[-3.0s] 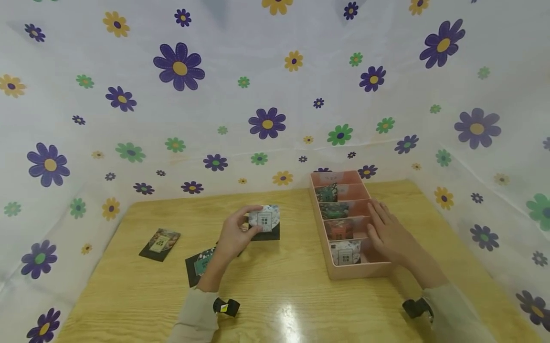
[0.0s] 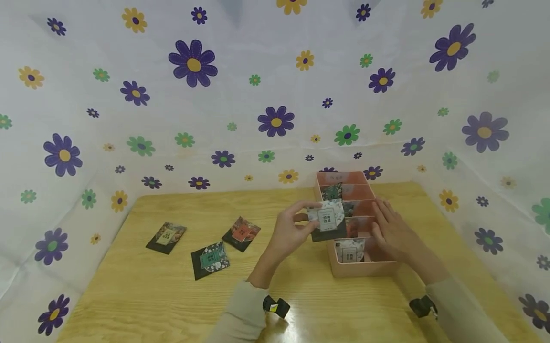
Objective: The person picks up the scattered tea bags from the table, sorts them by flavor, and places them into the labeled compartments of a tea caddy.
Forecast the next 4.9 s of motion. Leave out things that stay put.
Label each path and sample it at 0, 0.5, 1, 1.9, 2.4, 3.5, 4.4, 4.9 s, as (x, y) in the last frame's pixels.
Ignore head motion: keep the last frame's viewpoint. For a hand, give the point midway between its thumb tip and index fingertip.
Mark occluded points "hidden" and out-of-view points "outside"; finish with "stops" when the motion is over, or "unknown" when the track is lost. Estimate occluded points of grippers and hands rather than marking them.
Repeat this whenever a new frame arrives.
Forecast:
white and black tea bag: (327, 219) (346, 225) (352, 234) (354, 245) (352, 252) stops
left hand: (321, 214) (339, 219) (346, 226) (348, 237) (341, 231) (294, 211) (258, 216) (250, 224)

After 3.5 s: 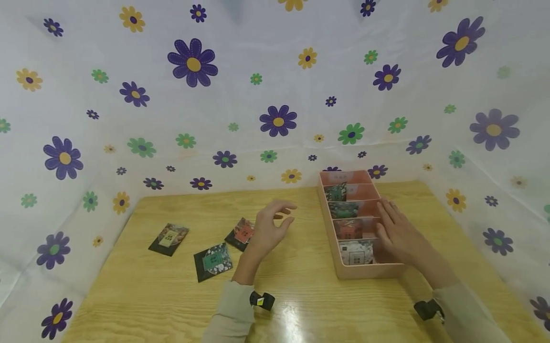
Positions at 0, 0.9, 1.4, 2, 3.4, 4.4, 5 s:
red and black tea bag: (242, 233) (242, 233) (248, 234) (248, 234) (257, 215) (281, 212) (299, 211)
left hand: (297, 212) (260, 217) (253, 225) (250, 228) (259, 209) (278, 208) (292, 206)

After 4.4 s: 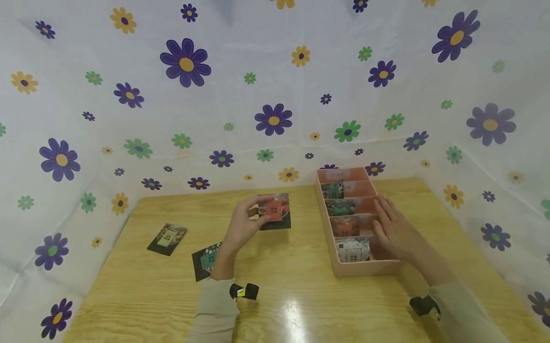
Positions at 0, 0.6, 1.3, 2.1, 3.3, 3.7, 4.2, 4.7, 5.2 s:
red and black tea bag: (274, 211) (291, 209) (310, 211) (337, 210) (346, 220) (347, 224) (349, 228) stops
left hand: (274, 207) (289, 205) (307, 206) (333, 202) (343, 213) (342, 217) (341, 219) (331, 224) (314, 229)

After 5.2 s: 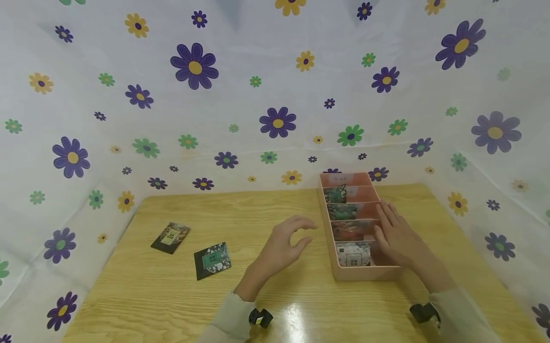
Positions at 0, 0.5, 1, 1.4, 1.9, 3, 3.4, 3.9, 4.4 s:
left hand: (315, 231) (298, 234) (271, 231) (254, 233) (237, 237) (220, 254) (218, 257) (216, 254) (220, 251)

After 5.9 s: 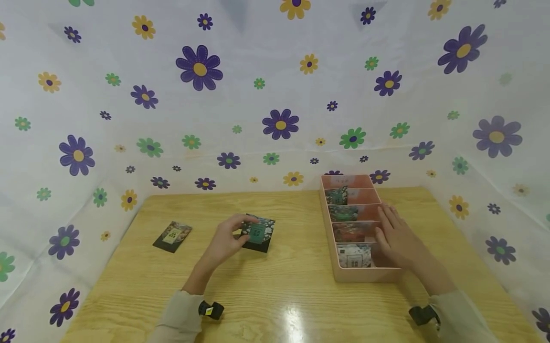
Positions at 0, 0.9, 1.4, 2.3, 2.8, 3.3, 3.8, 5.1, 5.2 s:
teal and black tea bag: (257, 232) (280, 223) (295, 215) (316, 198) (324, 190) (333, 186) (338, 185) (338, 196) (338, 196)
left hand: (257, 228) (279, 218) (293, 209) (313, 194) (321, 186) (328, 182) (330, 182) (331, 187) (331, 187)

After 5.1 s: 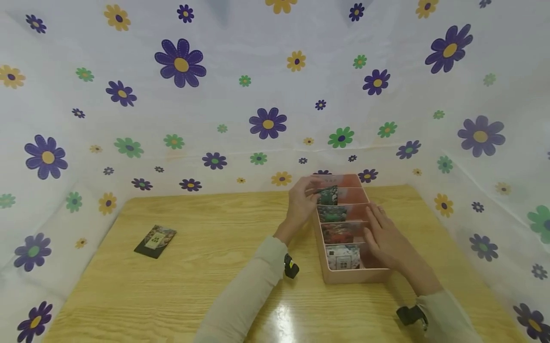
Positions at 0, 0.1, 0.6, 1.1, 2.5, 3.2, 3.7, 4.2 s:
left hand: (320, 187) (320, 188) (312, 190) (295, 197) (226, 203) (195, 203) (180, 212) (169, 221)

